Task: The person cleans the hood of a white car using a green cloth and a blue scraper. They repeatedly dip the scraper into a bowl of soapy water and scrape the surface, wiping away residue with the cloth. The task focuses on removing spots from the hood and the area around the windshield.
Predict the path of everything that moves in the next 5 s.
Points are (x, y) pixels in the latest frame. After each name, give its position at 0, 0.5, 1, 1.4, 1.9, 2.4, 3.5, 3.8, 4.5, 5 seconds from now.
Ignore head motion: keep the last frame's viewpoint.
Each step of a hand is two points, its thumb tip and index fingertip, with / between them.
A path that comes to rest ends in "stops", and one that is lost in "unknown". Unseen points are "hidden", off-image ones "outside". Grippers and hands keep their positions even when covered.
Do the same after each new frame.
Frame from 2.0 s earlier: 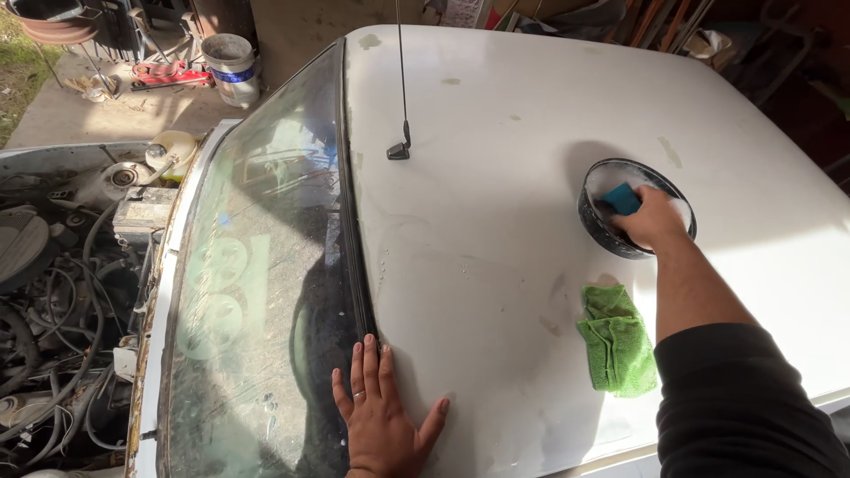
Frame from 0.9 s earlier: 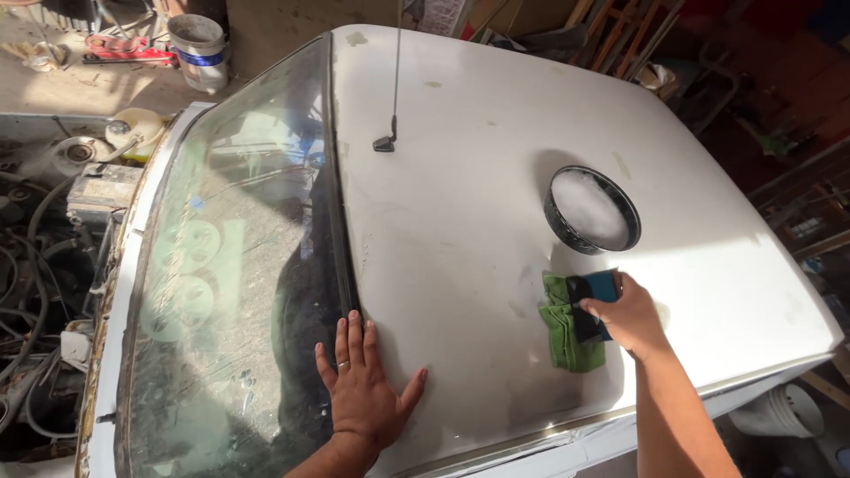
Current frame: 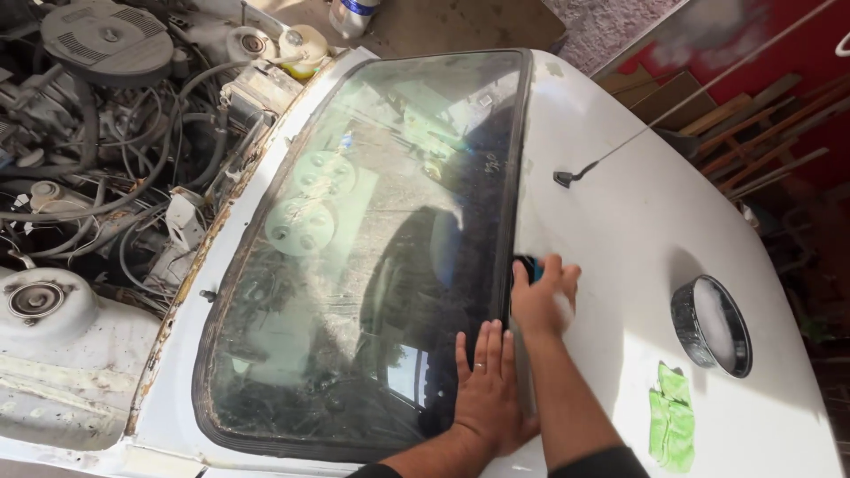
blue and black scraper block: (530, 272) (541, 266) (533, 259) (531, 276) (530, 230) (534, 258) (529, 277) (533, 269) (535, 255) (536, 258)
left hand: (547, 408)/(501, 331) (501, 405)/(505, 388) (507, 400)/(507, 390) (510, 404)/(510, 394) (511, 406)/(510, 396) (509, 406)/(509, 393) (510, 402)/(509, 394) (511, 410)/(511, 399) (509, 408)/(509, 397) (512, 400)/(510, 393)
right hand: (517, 261)/(541, 262) (521, 262)/(539, 265) (518, 244)/(545, 245) (518, 264)/(539, 267) (518, 240)/(538, 240) (518, 248)/(533, 251) (518, 258)/(534, 264) (520, 254)/(536, 260) (522, 240)/(537, 247) (517, 247)/(533, 252)

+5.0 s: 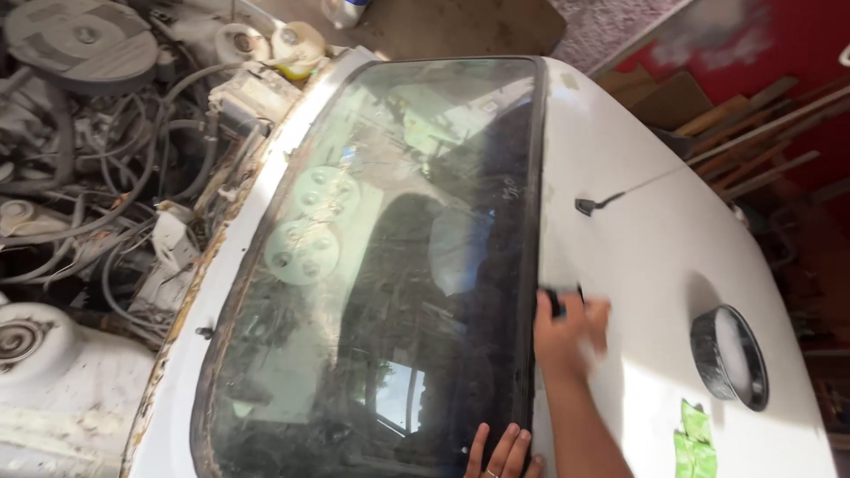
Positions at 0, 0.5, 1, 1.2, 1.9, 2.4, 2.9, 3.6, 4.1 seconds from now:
blue and black scraper block: (559, 303) (555, 250) (557, 317) (560, 250) (560, 245) (550, 296) (563, 287) (564, 304) (555, 256)
right hand: (538, 290)/(555, 296) (535, 257)/(552, 265) (544, 305)/(561, 312) (549, 261)/(568, 265) (548, 252)/(563, 261) (540, 285)/(557, 293) (548, 289)/(566, 297) (543, 285)/(561, 292) (537, 267)/(555, 271)

